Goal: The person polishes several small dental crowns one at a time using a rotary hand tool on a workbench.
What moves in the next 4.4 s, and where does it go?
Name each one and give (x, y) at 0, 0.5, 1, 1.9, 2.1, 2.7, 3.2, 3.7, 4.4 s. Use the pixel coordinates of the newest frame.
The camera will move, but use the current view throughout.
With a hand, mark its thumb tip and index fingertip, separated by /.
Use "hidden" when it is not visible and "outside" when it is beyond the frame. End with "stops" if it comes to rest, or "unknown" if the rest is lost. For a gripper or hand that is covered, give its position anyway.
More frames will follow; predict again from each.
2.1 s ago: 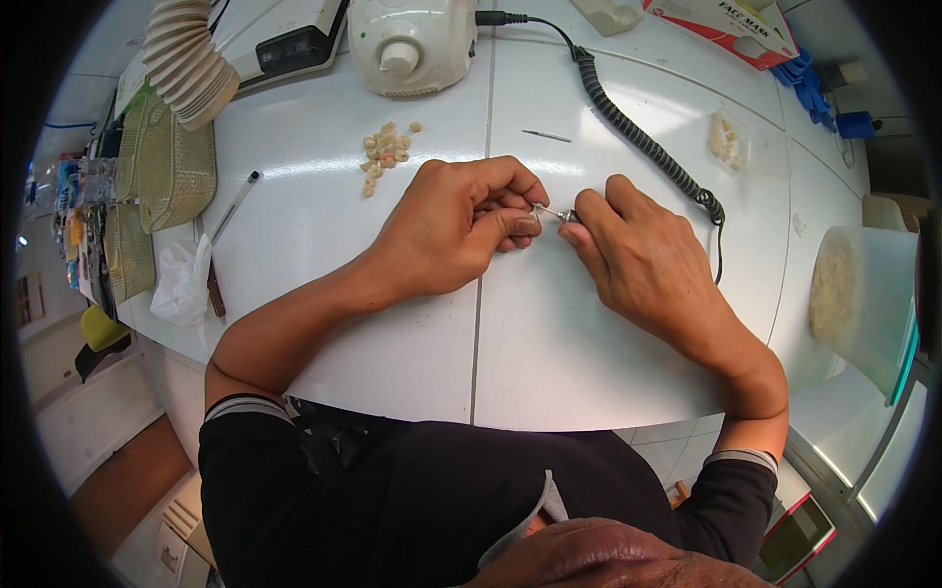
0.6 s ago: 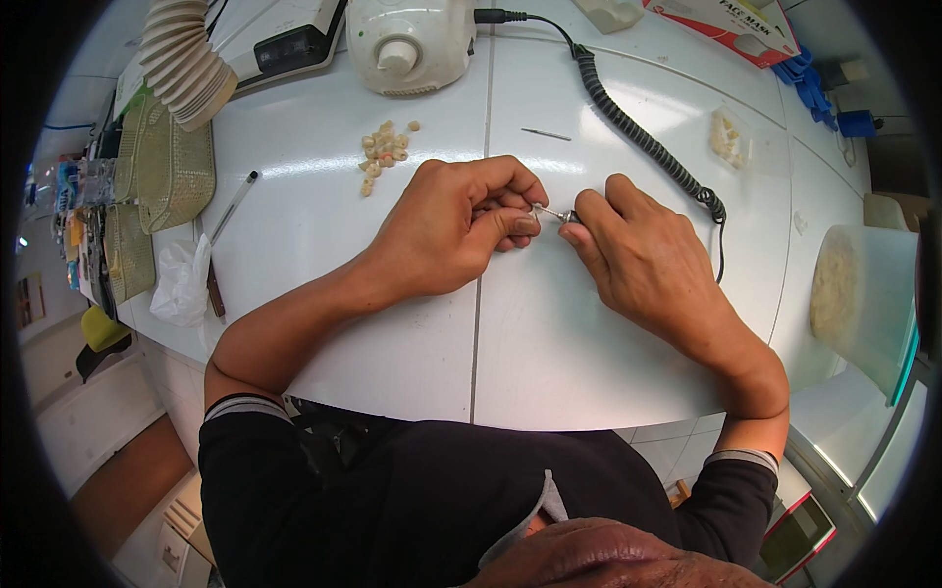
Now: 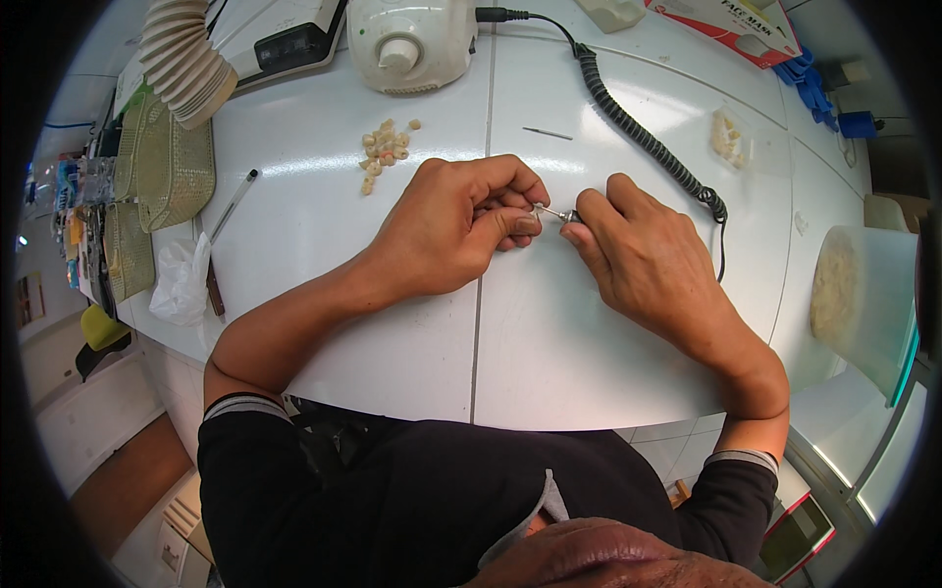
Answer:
black corded rotary handpiece: (570, 216) (569, 217) (570, 216) (569, 218) (569, 215) (569, 216) (571, 214) (596, 204) (570, 198)
right hand: (567, 233)/(598, 224) (566, 233)/(599, 224) (567, 234)/(598, 223) (567, 234)/(598, 225) (567, 233)/(598, 224) (567, 233)/(599, 224) (571, 234)/(601, 222) (598, 216)/(611, 198) (583, 206)/(568, 168)

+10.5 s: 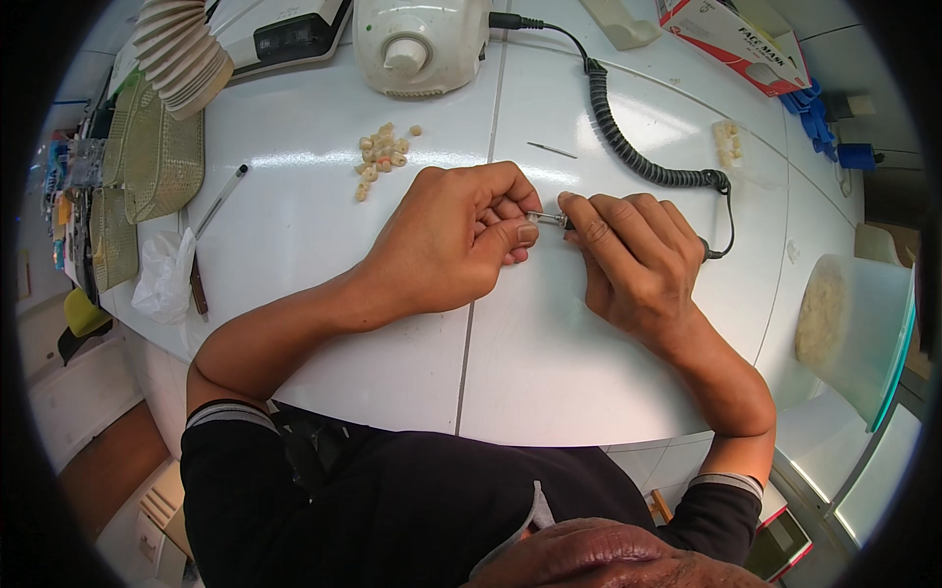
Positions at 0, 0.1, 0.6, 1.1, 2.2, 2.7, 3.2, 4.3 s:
black corded rotary handpiece: (568, 222) (568, 222) (567, 221) (568, 221) (566, 220) (566, 220) (567, 221) (604, 172)
left hand: (520, 230)/(529, 220) (521, 230)/(529, 220) (520, 227)/(528, 220) (519, 227)/(527, 220) (518, 227)/(527, 219) (519, 227)/(526, 220) (514, 224)/(526, 219) (530, 211)/(540, 192)
right hand: (580, 231)/(571, 198) (579, 230)/(571, 197) (577, 229)/(572, 196) (579, 229)/(570, 196) (577, 229)/(571, 194) (577, 228)/(571, 195) (578, 229)/(572, 196) (606, 181)/(610, 156)

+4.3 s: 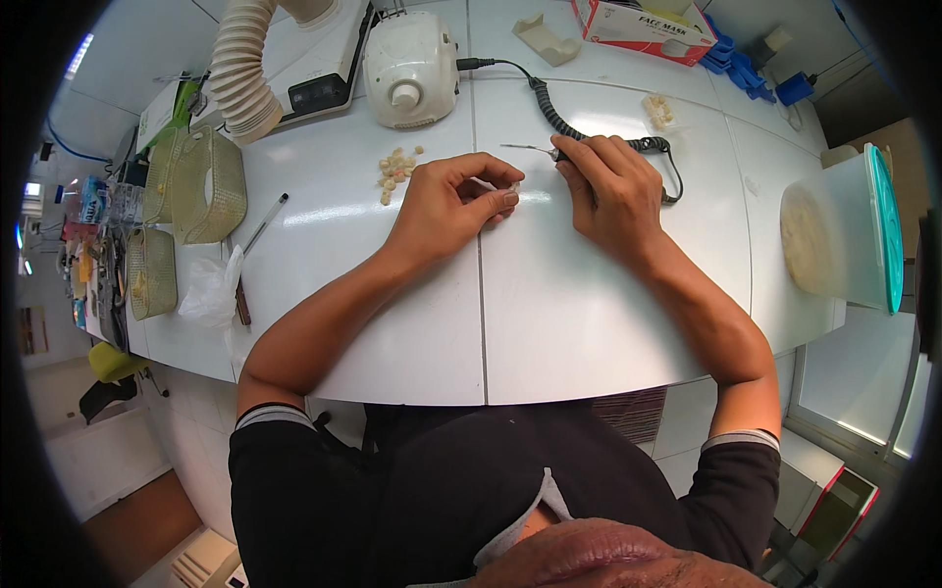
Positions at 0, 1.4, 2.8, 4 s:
small ivory dental crown: (514, 188) (444, 194) (446, 201) (444, 203)
black corded rotary handpiece: (561, 154) (493, 197) (478, 204) (473, 207)
left hand: (513, 198)/(518, 184) (439, 201)/(438, 182) (446, 212)/(442, 198) (440, 208)/(443, 202)
right hand: (565, 162)/(561, 140) (499, 204)/(512, 197) (485, 217)/(497, 208) (488, 218)/(494, 203)

